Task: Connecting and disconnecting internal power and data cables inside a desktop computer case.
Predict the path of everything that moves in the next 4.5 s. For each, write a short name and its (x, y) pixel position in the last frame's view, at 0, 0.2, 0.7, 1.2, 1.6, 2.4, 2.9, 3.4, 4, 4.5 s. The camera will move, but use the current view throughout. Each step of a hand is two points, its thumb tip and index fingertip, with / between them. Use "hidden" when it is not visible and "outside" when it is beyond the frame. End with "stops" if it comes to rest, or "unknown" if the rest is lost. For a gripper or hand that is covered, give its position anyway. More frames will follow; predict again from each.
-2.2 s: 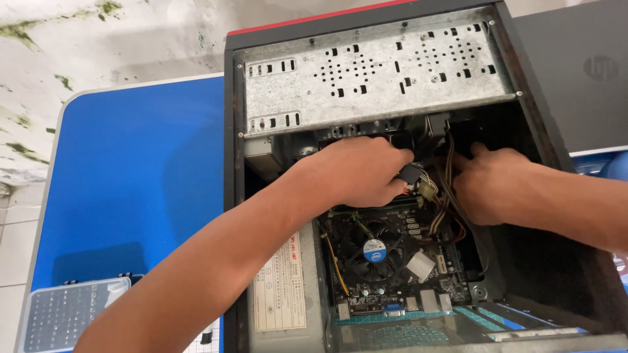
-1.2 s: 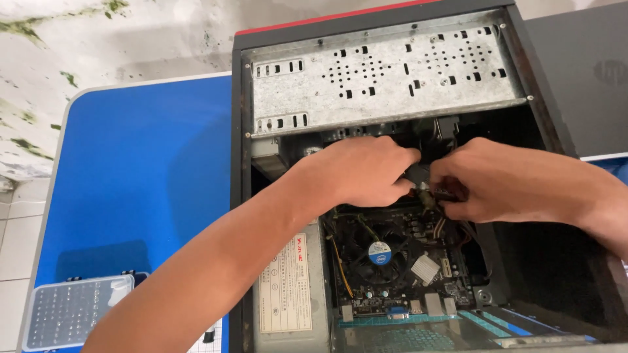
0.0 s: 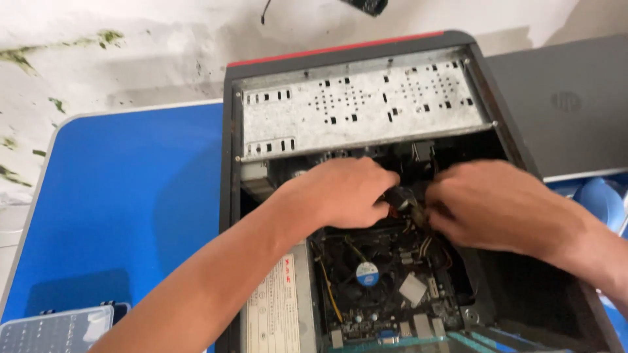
beige Molex to SATA power adapter cable: (419, 216) (418, 212) (417, 213) (425, 207) (442, 168) (451, 167) (451, 168) (452, 171) (453, 172) (465, 159)
multicolored power cable bundle with black connector: (397, 198) (397, 198) (401, 198) (399, 197) (394, 202) (410, 199) (412, 220) (391, 205) (392, 202) (321, 194)
left hand: (382, 204)/(377, 199) (383, 205)/(375, 204) (391, 200)/(414, 173) (382, 201)/(390, 189) (375, 208)/(372, 203) (394, 226)/(407, 231) (402, 230)/(415, 213) (392, 219)/(387, 204) (407, 213)/(391, 204) (426, 230)/(412, 214)
right hand: (433, 214)/(451, 214) (426, 229)/(457, 225) (423, 222)/(452, 219) (439, 223)/(454, 226) (439, 179)/(472, 173) (451, 168)/(472, 172) (451, 170)/(478, 173) (451, 173)/(477, 174) (452, 173)/(475, 177) (461, 162)/(493, 164)

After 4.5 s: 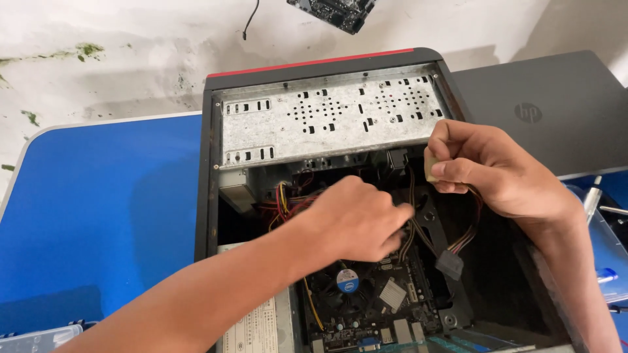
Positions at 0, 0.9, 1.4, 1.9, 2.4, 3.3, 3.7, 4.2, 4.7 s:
beige Molex to SATA power adapter cable: (431, 166) (437, 166) (437, 172) (438, 169) stops
multicolored power cable bundle with black connector: (299, 203) (321, 203) (325, 202) (329, 202) (330, 203) (332, 206) stops
left hand: (400, 235)/(387, 220) (374, 207)/(380, 233) (388, 226)/(383, 248) (406, 242)/(404, 245) (413, 232)/(416, 235) (413, 236)/(406, 237) (421, 221)/(406, 231) (418, 235)/(409, 235) (414, 223)/(405, 234)
right hand: (428, 168)/(456, 169) (444, 164)/(459, 165) (440, 171)/(460, 169) (442, 167)/(460, 165) (446, 169)/(463, 167) (443, 168)/(461, 164) (446, 171)/(463, 167) (444, 170)/(461, 168) (453, 172)/(461, 167)

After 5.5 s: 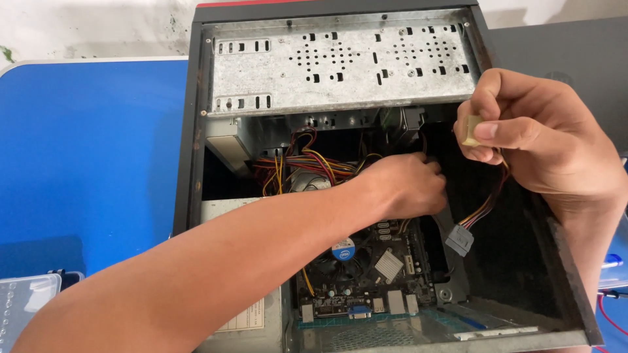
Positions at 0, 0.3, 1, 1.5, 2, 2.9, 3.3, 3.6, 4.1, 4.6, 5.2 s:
left hand: (424, 201)/(417, 202) (428, 204)/(419, 200) (418, 207)/(418, 206) (415, 203)/(417, 205) (413, 204)/(421, 206) (425, 196)/(416, 203) (417, 198)/(412, 206) (414, 196)/(411, 206) (403, 204)/(411, 215) (411, 195)/(411, 204) (412, 198)/(408, 208)

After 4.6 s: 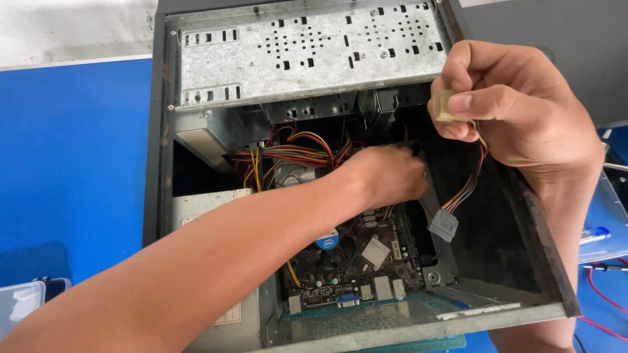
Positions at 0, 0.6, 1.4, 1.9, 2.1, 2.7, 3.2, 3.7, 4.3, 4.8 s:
beige Molex to SATA power adapter cable: (446, 106) (448, 107) (447, 107) (445, 106) (445, 107) (435, 108) (446, 128) (494, 52) (521, 30) (529, 28)
multicolored power cable bundle with black connector: (306, 156) (306, 156) (306, 156) (306, 156) (306, 156) (293, 144) (372, 152) (396, 153) (364, 161) (345, 154)
left hand: (398, 182)/(398, 191) (399, 185)/(396, 196) (396, 182)/(390, 196) (398, 190)/(399, 198) (396, 191)/(399, 199) (379, 165)/(405, 152) (351, 148)/(350, 162) (346, 147)/(363, 152) (318, 141)/(323, 159) (295, 138)/(316, 141)
right hand: (450, 106)/(471, 100) (453, 108)/(473, 104) (453, 106)/(472, 104) (450, 107)/(468, 104) (449, 108)/(470, 104) (438, 118)/(451, 99) (445, 146)/(440, 128) (492, 72)/(488, 36) (532, 41)/(510, 13) (546, 38)/(521, 11)

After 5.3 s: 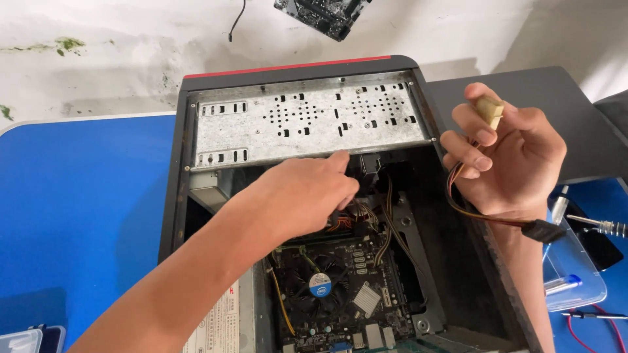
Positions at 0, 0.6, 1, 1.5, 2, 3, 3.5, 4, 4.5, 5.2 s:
beige Molex to SATA power adapter cable: (489, 113) (482, 116) (480, 116) (477, 118) (475, 116) (477, 116) (472, 117) (465, 128) (405, 197) (402, 196)
multicolored power cable bundle with black connector: (339, 218) (304, 205) (304, 205) (304, 205) (304, 205) (304, 205) (304, 205) (295, 203) (280, 200) (270, 204)
left hand: (309, 199)/(330, 212) (379, 241)/(375, 251) (398, 251)/(398, 252) (381, 214)/(385, 227) (383, 222)/(386, 220) (391, 198)/(388, 211) (403, 222)/(410, 209) (374, 221)/(381, 228) (358, 213)/(372, 223) (376, 218)/(403, 206)
right hand: (505, 114)/(474, 98) (498, 119)/(466, 102) (497, 118)/(465, 104) (495, 119)/(461, 107) (493, 119)/(460, 104) (493, 119)/(461, 105) (489, 118)/(455, 106) (479, 125)/(455, 120) (411, 201)/(400, 196) (407, 203)/(398, 192)

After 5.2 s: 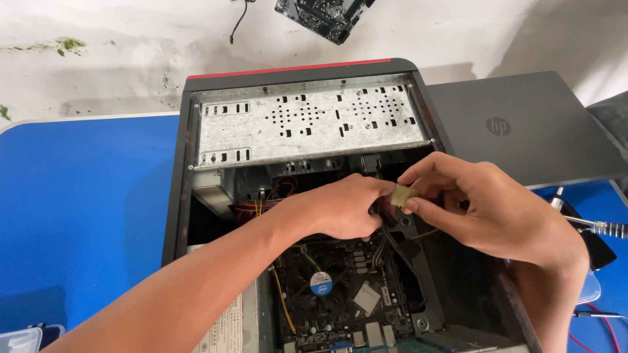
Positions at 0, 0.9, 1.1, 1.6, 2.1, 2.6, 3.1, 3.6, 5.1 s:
beige Molex to SATA power adapter cable: (402, 197) (411, 192) (414, 196) (381, 209) (377, 208) (383, 190) (419, 197) (422, 203) (407, 185)
multicolored power cable bundle with black connector: (275, 204) (275, 205) (278, 205) (342, 205) (350, 188) (341, 173) (280, 200) (287, 204) (287, 204)
left hand: (377, 219)/(403, 208) (328, 234)/(329, 234) (325, 241)/(328, 237) (329, 202)/(344, 208) (358, 193)/(375, 187) (354, 176)/(369, 171) (373, 238)/(363, 228) (396, 239)/(404, 234) (388, 211)/(404, 198)
right hand: (408, 204)/(399, 194) (420, 199)/(408, 186) (426, 202)/(410, 187) (389, 217)/(387, 206) (384, 212)/(378, 209) (389, 192)/(385, 191) (426, 192)/(412, 191) (428, 197)/(416, 194) (416, 186)/(408, 183)

